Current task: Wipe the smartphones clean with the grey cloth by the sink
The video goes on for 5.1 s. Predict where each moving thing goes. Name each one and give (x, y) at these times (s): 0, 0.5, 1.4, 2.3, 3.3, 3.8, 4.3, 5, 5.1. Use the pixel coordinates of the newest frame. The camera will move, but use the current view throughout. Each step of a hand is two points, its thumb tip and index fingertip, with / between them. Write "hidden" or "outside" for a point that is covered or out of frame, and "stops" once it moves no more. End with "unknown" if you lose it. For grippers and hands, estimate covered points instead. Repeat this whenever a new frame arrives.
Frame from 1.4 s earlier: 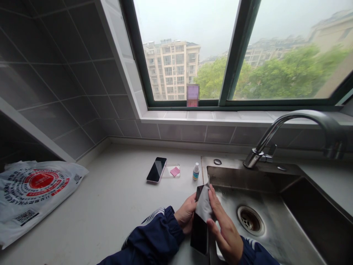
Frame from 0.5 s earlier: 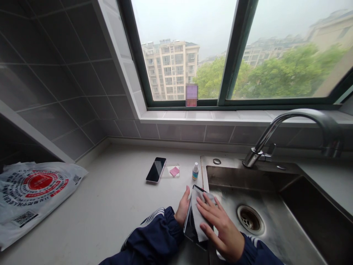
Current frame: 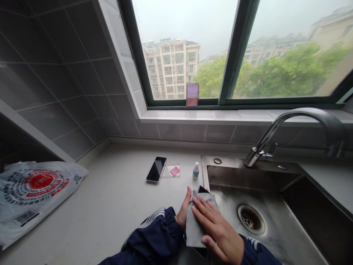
grey cloth: (199, 219) (203, 206) (197, 222) (200, 212) (194, 229) (193, 223) (200, 211) (203, 204) (202, 203)
left hand: (190, 186)/(213, 199) (195, 189)/(215, 194) (188, 185)/(215, 202) (189, 184)/(211, 192) (184, 184)/(204, 188) unknown
right hand: (201, 241)/(193, 209) (203, 219)/(203, 194) (198, 251)/(190, 216) (200, 235)/(193, 209) (198, 252)/(185, 237) (197, 257)/(186, 224) (201, 228)/(195, 203) (204, 218)/(202, 195) (204, 217)/(202, 195)

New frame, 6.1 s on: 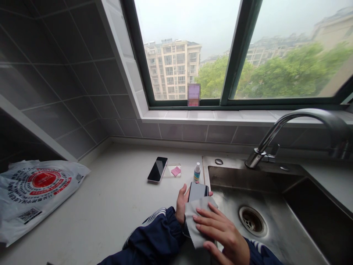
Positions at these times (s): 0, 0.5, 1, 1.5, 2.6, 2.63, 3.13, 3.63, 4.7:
large smartphone with silver-white back: (197, 212) (200, 222) (200, 224) (201, 225) (200, 223) (200, 223) (201, 226) (201, 226) (198, 215)
grey cloth: (200, 221) (202, 210) (203, 209) (202, 211) (199, 218) (199, 219) (203, 208) (204, 209) (194, 227)
left hand: (185, 183)/(201, 185) (190, 187)/(208, 189) (192, 188)/(211, 191) (192, 189)/(207, 189) (189, 186)/(209, 188) (189, 186)/(210, 188) (192, 189)/(212, 193) (192, 189)/(212, 195) (181, 185)/(206, 191)
right hand: (204, 244)/(195, 227) (202, 229)/(195, 206) (206, 222)/(199, 207) (207, 222)/(199, 208) (201, 232)/(192, 211) (201, 232)/(192, 211) (203, 222)/(199, 200) (203, 221)/(198, 200) (196, 249)/(187, 223)

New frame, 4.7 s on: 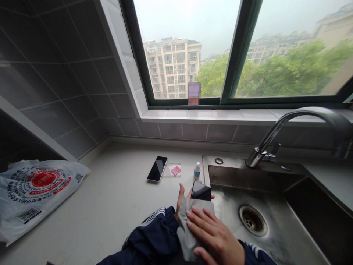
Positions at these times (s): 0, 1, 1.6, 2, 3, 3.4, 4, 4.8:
large smartphone with silver-white back: (198, 215) (200, 226) (202, 214) (201, 211) (201, 221) (202, 225) (202, 228) (203, 230)
grey cloth: (194, 227) (203, 206) (200, 213) (196, 223) (204, 204) (205, 204) (209, 203) (216, 211)
left hand: (181, 184)/(206, 190) (191, 189)/(211, 190) (184, 184)/(212, 195) (181, 184)/(207, 190) (191, 185)/(209, 185) (196, 189)/(216, 194) (200, 192)/(217, 196) (205, 199)/(214, 194)
right hand: (196, 249)/(187, 223) (204, 220)/(202, 196) (200, 240)/(192, 214) (200, 247)/(190, 233) (207, 215)/(203, 195) (210, 210)/(207, 191) (215, 206)/(210, 193) (217, 201)/(214, 194)

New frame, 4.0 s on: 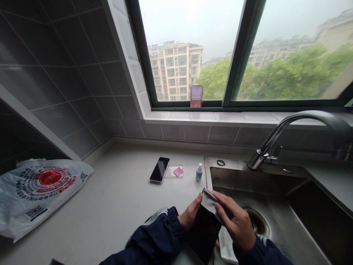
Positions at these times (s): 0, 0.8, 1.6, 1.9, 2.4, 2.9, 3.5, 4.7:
large smartphone with silver-white back: (205, 228) (206, 230) (207, 224) (204, 218) (200, 221) (199, 215) (198, 209) (192, 212)
grey cloth: (211, 204) (218, 211) (222, 206) (221, 202) (208, 197) (203, 204) (195, 218) (204, 213)
left hand: (203, 193)/(219, 197) (207, 199)/(216, 195) (222, 236)/(218, 195) (212, 214)/(217, 197) (200, 196)/(216, 221) (197, 191)/(214, 197) (194, 187)/(212, 194) (187, 187)/(199, 195)
right hand: (217, 207)/(213, 194) (220, 201)/(216, 195) (225, 202)/(228, 198) (225, 202)/(225, 200) (209, 219)/(206, 198) (205, 235)/(198, 212) (204, 249)/(194, 229) (219, 226)/(212, 217)

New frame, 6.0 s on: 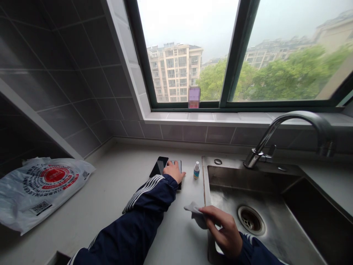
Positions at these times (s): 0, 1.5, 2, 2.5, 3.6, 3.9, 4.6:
grey cloth: (197, 214) (200, 205) (202, 202) (211, 201) stops
left hand: (185, 172)/(176, 164) (199, 197)/(203, 197) (195, 191)/(202, 187) (194, 197)/(203, 194) (175, 176)/(179, 171) (160, 169)/(152, 162) (162, 170)/(153, 164)
right hand: (207, 219)/(200, 212) (205, 209)/(206, 198) (210, 201)/(210, 205) (219, 189)/(209, 190) (216, 195)/(212, 193) stops

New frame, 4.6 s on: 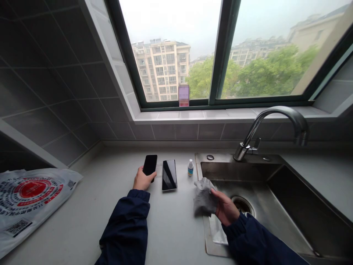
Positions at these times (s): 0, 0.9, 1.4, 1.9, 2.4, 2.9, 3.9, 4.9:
smaller smartphone with pink edges: (149, 167) (193, 200) (194, 203) (194, 201) (193, 205) stops
grey cloth: (205, 197) (214, 185) (200, 195) (193, 209) (197, 203) stops
left hand: (156, 171)/(146, 166) (184, 184)/(203, 191) (181, 182)/(202, 186) (180, 182)/(201, 193) (182, 183)/(202, 183) (182, 183)/(202, 190) (182, 182)/(203, 187) (184, 182)/(204, 187)
right hand: (210, 190)/(208, 189) (216, 188)/(210, 182) (201, 215)/(191, 199) (198, 234)/(187, 211) (195, 213)/(192, 191) (193, 226)/(188, 210) (193, 222)/(187, 208) (194, 218)/(189, 207)

